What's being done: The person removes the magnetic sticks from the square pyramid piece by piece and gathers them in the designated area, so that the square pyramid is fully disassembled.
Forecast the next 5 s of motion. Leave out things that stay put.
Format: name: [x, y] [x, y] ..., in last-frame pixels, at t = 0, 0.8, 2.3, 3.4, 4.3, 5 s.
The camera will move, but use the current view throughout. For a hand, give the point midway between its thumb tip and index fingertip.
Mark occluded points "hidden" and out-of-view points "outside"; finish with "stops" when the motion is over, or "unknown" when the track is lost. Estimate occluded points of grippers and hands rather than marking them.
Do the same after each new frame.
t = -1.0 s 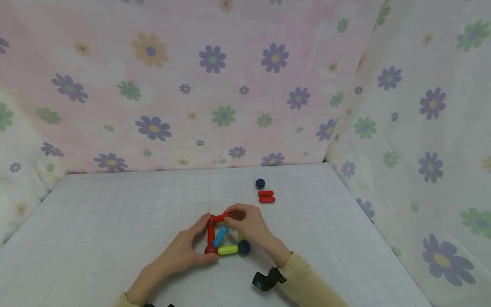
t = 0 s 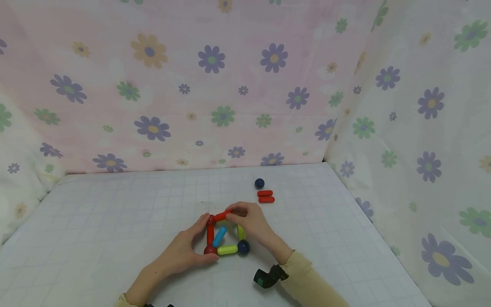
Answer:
red magnetic stick: [222, 216] [237, 209] [261, 202] [267, 204] stops
right hand: [230, 214] [244, 208] [269, 202] [277, 205] stops

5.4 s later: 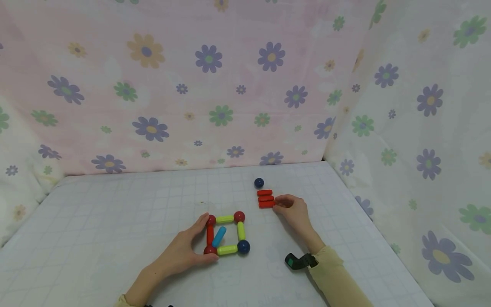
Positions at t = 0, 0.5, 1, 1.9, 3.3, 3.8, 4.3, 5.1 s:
light blue magnetic stick: [219, 237] [219, 237] [219, 237] [220, 238] [224, 242] [225, 240] [252, 218] [273, 207]
right hand: [279, 204] [275, 199] [238, 220] [225, 236] [226, 243] [229, 240] [257, 218] [280, 206]

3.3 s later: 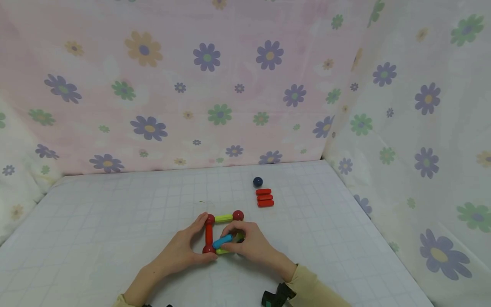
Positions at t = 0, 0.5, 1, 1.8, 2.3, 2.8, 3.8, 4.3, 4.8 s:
light blue magnetic stick: [222, 241] [224, 239] [251, 217] [272, 206] [269, 210] [267, 209] [272, 208] stops
right hand: [225, 242] [228, 239] [256, 217] [279, 205] [278, 209] [277, 211] [259, 203] [242, 209] [238, 216]

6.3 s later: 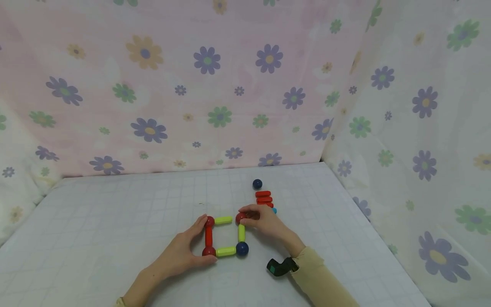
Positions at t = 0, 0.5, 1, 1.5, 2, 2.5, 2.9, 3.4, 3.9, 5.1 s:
red magnetic ball: [241, 218] [241, 218] [239, 217] [239, 217] [239, 196] stops
right hand: [244, 219] [243, 219] [242, 217] [242, 218] [242, 198] [242, 192] [240, 193] [242, 188] [244, 217] [244, 235]

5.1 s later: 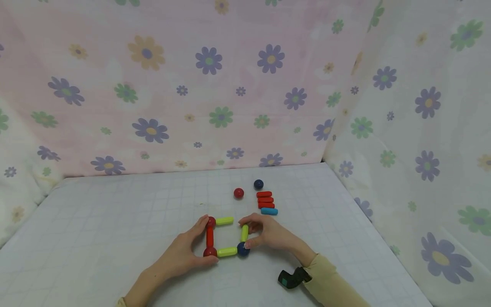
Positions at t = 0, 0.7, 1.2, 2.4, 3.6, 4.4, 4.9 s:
lime green magnetic stick: [245, 233] [251, 235] [256, 238] [258, 241] [268, 219] stops
right hand: [245, 235] [251, 241] [254, 243] [255, 246] [268, 220] [271, 220] [272, 219]

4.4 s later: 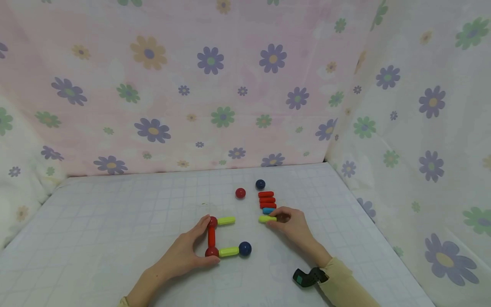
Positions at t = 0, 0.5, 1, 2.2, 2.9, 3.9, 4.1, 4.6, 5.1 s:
right hand: [272, 220] [273, 219] [274, 218] [241, 249] [242, 249] [242, 252] [243, 254] [243, 254] [246, 247]

